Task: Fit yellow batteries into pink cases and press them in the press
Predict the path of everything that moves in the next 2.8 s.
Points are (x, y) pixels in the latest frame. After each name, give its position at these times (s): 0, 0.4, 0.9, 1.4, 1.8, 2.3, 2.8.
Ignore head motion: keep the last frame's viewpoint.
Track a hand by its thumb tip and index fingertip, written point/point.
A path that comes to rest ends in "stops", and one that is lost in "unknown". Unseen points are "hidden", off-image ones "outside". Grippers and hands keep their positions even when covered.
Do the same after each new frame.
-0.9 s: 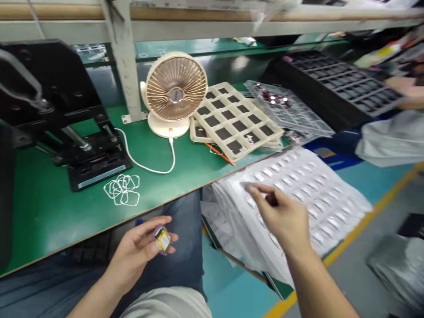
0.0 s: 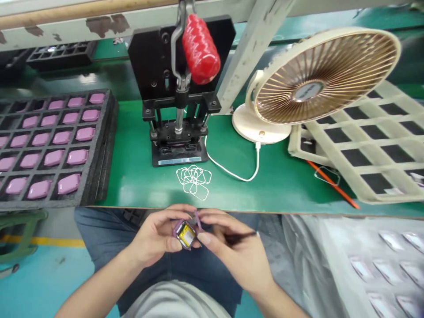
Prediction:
pink watch case with yellow battery: (185, 234) (181, 230) (180, 233) (177, 222) (177, 230) (187, 234) (183, 231)
pink back cover: (198, 221) (189, 230) (185, 233) (180, 220) (178, 228) (188, 232) (184, 229)
black tweezers: (242, 236) (233, 280) (225, 281) (203, 271) (198, 258) (213, 233) (212, 269)
left hand: (183, 248)/(188, 217) (183, 255)/(180, 216) (187, 262)/(180, 220) (181, 235)/(180, 206) (171, 229)/(175, 220) (181, 234)/(186, 223) (181, 229)/(182, 221)
right hand: (199, 234)/(199, 222) (198, 246)/(194, 235) (197, 247)/(188, 237) (194, 238)/(182, 228) (181, 237)/(175, 227) (192, 215)/(192, 241) (192, 231)/(184, 223)

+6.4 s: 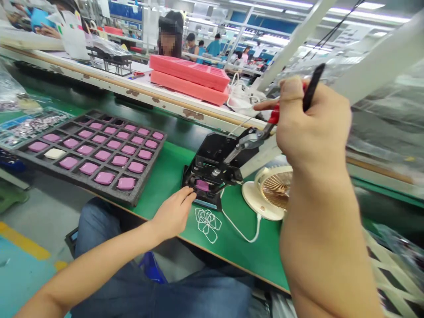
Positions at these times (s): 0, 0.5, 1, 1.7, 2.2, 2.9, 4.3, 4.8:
pink watch case with yellow battery: hidden hidden hidden (184, 224) (188, 233) (187, 229) hidden hidden
black tweezers: (313, 87) (284, 180) (266, 242) (221, 247) (221, 262) (215, 268) outside (407, 302)
press lever with red handle: (288, 104) (253, 161) (256, 163) stops
left hand: (188, 208)/(199, 195) (122, 127)/(128, 128) (135, 119)/(130, 115) (191, 224)/(193, 214) (199, 230)/(197, 221) (196, 230)/(195, 219) unknown
right hand: (293, 78)/(273, 95) (237, 170)/(246, 149) (270, 227)/(259, 234) (202, 238)/(205, 234) (195, 245)/(196, 238) (193, 247)/(193, 239) (411, 311)/outside (379, 298)/(398, 311)

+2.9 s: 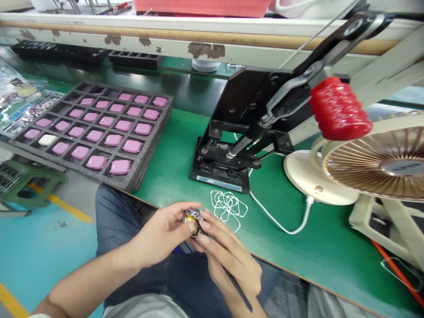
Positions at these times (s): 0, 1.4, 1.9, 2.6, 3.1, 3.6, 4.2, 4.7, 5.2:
pink watch case with yellow battery: (192, 222) hidden hidden (224, 223) (220, 222) (228, 231) (226, 230) (228, 245) (227, 257)
black tweezers: (231, 276) outside outside outside (262, 286) (263, 308) (271, 307) (265, 297) outside
right hand: (202, 240)/(199, 238) outside outside outside (233, 239)/(234, 235) (239, 247)/(241, 243) (236, 252)/(235, 247) (228, 255)/(235, 238) outside

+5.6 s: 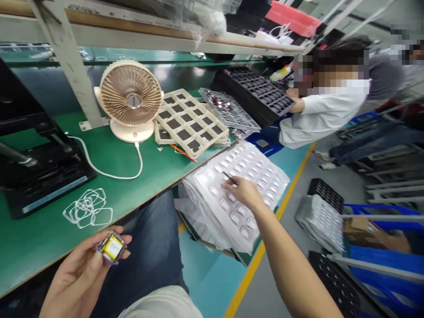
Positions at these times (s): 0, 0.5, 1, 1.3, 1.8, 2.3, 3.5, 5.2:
pink watch case with yellow battery: (112, 248) (89, 248) (46, 264) (49, 266) (52, 255) (54, 268) (42, 199) hidden
pink back cover: hidden (98, 230) (54, 257) (56, 259) (57, 249) (56, 265) (42, 197) hidden
black tweezers: (230, 178) (125, 245) (91, 267) (92, 281) (82, 283) (83, 284) hidden outside
left hand: (107, 248)/(109, 232) (89, 258)/(82, 232) (53, 276)/(37, 250) (59, 278)/(40, 253) (55, 263)/(48, 241) (39, 271)/(34, 262) (43, 201)/(46, 194) (59, 173)/(51, 163)
right hand: (227, 185)/(232, 186) (102, 236)/(95, 238) (69, 263)/(58, 257) (76, 262)/(53, 264) (87, 249)/(51, 255) (66, 267)/(69, 272) unknown

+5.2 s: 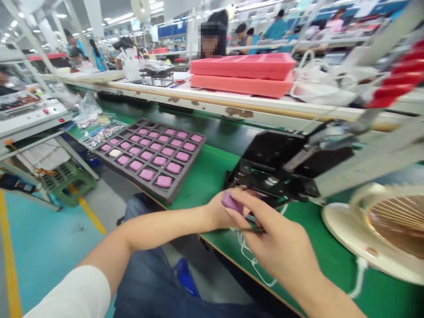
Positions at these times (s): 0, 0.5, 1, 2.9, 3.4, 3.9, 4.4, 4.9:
pink watch case with yellow battery: (232, 201) (159, 126) stops
pink back cover: (232, 200) (182, 149) (161, 127) stops
pink watch case with yellow battery: hidden hidden hidden hidden (141, 124) (196, 199) (221, 237) (221, 237)
black tweezers: (255, 226) (244, 163) (233, 101) hidden hidden hidden (247, 254) (248, 268)
press lever with red handle: (399, 79) (399, 79) (399, 79) hidden (340, 171) stops
right hand: (229, 209)/(227, 189) (157, 128)/(162, 125) (218, 95)/(225, 95) unknown

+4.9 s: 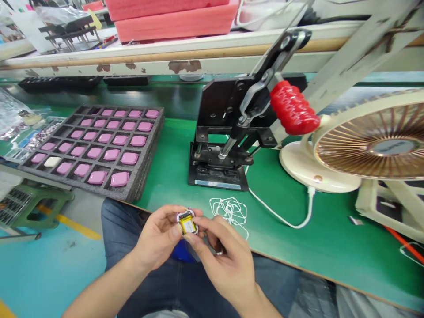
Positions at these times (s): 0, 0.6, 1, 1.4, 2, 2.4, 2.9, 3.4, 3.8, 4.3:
black tweezers: (218, 246) (212, 247) (214, 235) (251, 240) (231, 261) (229, 263) (229, 275) (229, 269) (227, 275) (250, 274)
left hand: (182, 228)/(184, 210) (183, 216)/(185, 203) (187, 220)/(187, 203) (190, 214)/(190, 203) (199, 223)/(198, 207) (198, 222)/(199, 208) (199, 225)/(200, 212) (198, 224)/(199, 210) (197, 225)/(198, 210) (191, 214)/(193, 205)
right hand: (191, 231)/(193, 220) (192, 229)/(196, 217) (189, 227)/(198, 225) (279, 224)/(233, 227) (208, 240)/(201, 235) (207, 240)/(199, 235) (206, 244)/(196, 237) (207, 244)/(197, 237) (204, 248)/(194, 240) (228, 244)/(229, 243)

